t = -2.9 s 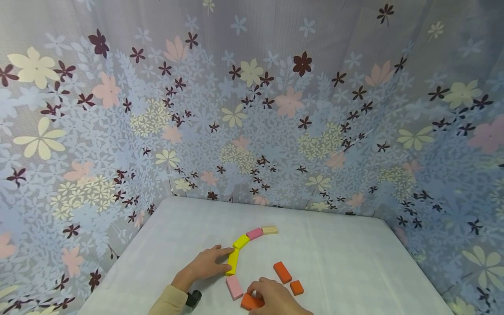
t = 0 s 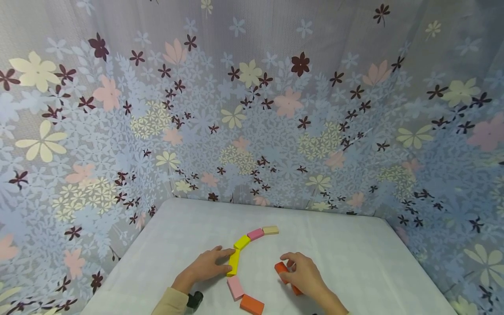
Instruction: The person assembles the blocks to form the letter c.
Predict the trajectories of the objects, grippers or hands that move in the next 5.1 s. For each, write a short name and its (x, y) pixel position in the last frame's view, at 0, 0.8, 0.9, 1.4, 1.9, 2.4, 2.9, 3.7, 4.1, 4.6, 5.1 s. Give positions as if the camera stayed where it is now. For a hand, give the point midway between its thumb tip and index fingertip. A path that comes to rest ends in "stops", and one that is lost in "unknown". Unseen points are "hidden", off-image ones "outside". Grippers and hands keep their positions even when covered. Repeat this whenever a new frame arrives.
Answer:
long orange block: (282, 271) (283, 272) (283, 271) (282, 272) (281, 273) (281, 275) (280, 281) (278, 305) (278, 307) (274, 309) (274, 309)
right hand: (285, 265) (286, 269) (287, 269) (288, 269) (286, 270) (285, 273) (284, 280) (277, 304) (273, 308) (269, 309) (268, 310)

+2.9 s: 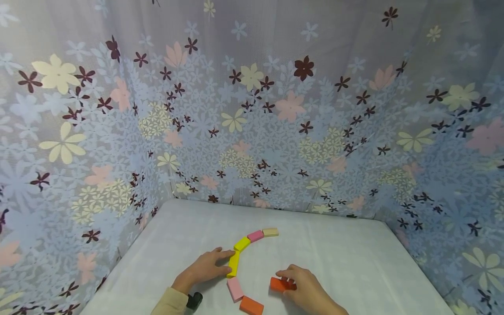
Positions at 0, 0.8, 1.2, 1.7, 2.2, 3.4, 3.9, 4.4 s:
long orange block: (281, 284) (279, 308) (279, 310) (276, 312) (276, 313) outside stops
small orange block: (294, 286) (294, 286) (294, 286) (294, 286) (294, 286) (294, 286) (294, 286) (294, 300)
right hand: (285, 283) (279, 308) (275, 311) (271, 313) (270, 314) (282, 296) (293, 287) (297, 293)

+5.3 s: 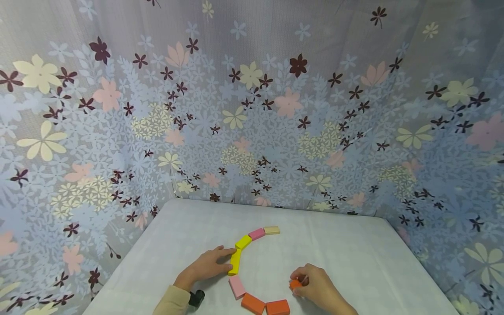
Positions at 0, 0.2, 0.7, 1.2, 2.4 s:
small orange block: (296, 285) (295, 286) (293, 289) (293, 297) (293, 301)
right hand: (297, 284) (297, 283) (298, 286) (296, 294) (295, 297)

